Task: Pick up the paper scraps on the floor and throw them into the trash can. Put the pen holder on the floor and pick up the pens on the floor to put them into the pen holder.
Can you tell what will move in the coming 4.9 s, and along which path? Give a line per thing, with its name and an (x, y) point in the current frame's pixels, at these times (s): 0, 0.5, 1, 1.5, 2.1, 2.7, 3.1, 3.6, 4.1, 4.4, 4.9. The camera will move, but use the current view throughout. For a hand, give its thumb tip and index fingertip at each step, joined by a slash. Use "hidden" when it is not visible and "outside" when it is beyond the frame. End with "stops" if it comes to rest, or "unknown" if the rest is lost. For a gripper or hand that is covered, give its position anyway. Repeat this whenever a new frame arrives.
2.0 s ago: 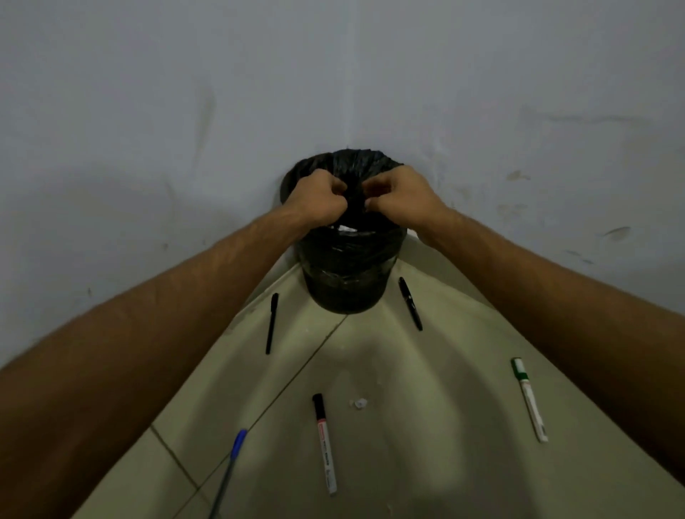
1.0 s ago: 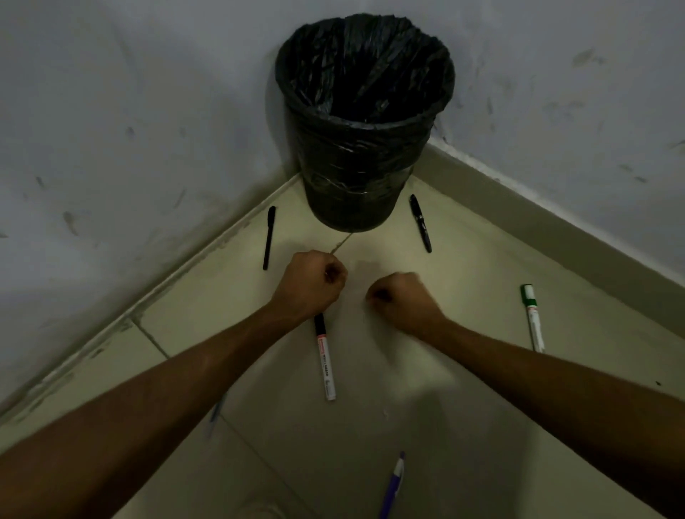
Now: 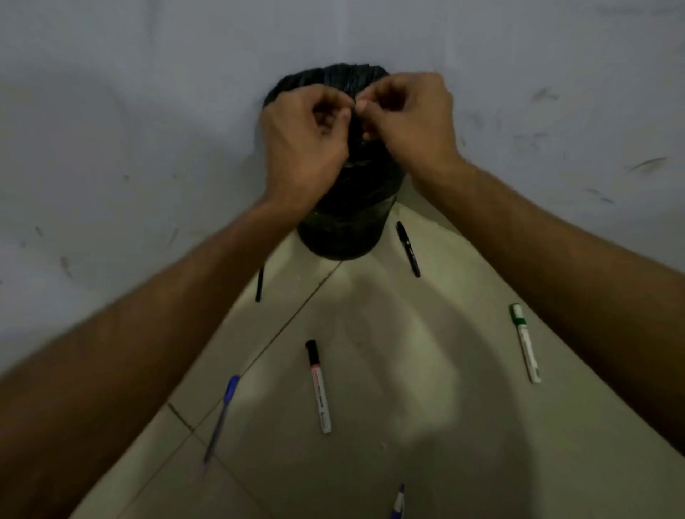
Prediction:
cream pen holder: hidden hidden hidden hidden hidden hidden hidden (200, 284) (178, 310) (194, 315) (194, 315)
blue-capped ballpoint pen: (222, 417) (222, 417) (222, 417) (222, 417) (222, 417) (222, 417) (222, 417) (222, 417) (222, 417) (221, 395) (261, 337)
left hand: (343, 107)/(353, 103) (320, 32)/(327, 40) unknown
right hand: (360, 106)/(358, 105) (386, 61)/(385, 52) unknown

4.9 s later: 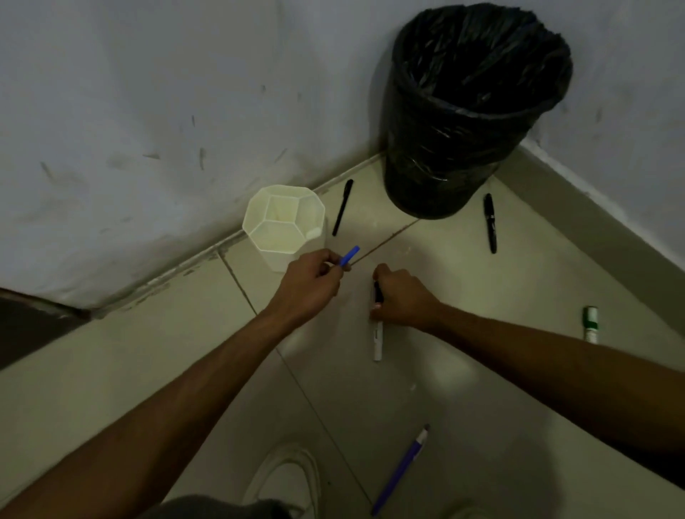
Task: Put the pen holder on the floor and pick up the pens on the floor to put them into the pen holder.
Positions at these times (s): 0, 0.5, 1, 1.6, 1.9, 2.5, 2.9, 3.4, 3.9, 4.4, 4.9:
blue-capped ballpoint pen: (345, 260) (294, 184) (228, 189) (233, 211) (235, 221) stops
white marker with black cap: (378, 321) (364, 236) (255, 172) (250, 209) (247, 226) stops
purple and white pen: (400, 470) (400, 470) (400, 470) (400, 470) (400, 470) (458, 356) (417, 272) (262, 147) (278, 168) (275, 181) (275, 181)
white marker with green cap: (591, 324) (591, 324) (591, 324) (591, 324) (591, 324) (556, 301) (533, 286) (341, 169) (300, 166) (308, 180) (308, 180)
left hand: (335, 265)/(347, 267) (291, 186)/(303, 180) (219, 183)/(202, 161) (275, 220)/(267, 203) (407, 366)/(400, 350) (458, 358)/(457, 362) (412, 271)/(433, 267) (252, 134)/(250, 113) (275, 160)/(274, 147) (287, 173)/(283, 160) (367, 223)/(367, 209)
right hand: (371, 315)/(379, 289) (357, 195)/(355, 220) (245, 166)/(251, 170) (308, 218)/(309, 199) (402, 294)/(402, 280) (557, 337)/(585, 318) (523, 290)/(526, 294) (344, 165)/(345, 150) (299, 160)/(296, 145) (325, 183)/(325, 170) (414, 236)/(410, 230)

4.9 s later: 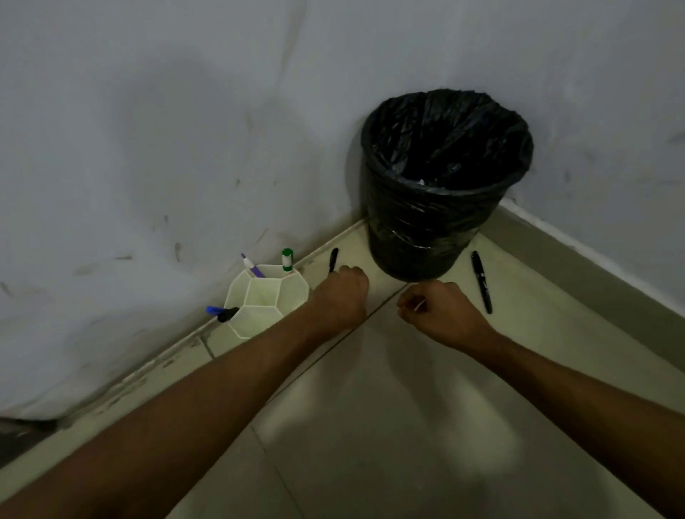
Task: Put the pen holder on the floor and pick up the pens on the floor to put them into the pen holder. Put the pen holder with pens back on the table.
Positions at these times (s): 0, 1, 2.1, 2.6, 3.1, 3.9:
thin black pen: (333, 260) (373, 289) (290, 309) (296, 307) stops
black marker: (482, 281) (464, 284) (299, 302) (292, 301) stops
left hand: (353, 298)/(353, 282) (374, 290)/(389, 282) (272, 316)/(282, 287) (234, 297)/(245, 267) outside unknown
right hand: (402, 309)/(398, 302) (465, 293)/(471, 292) (304, 311)/(290, 281) (290, 336)/(280, 294) unknown

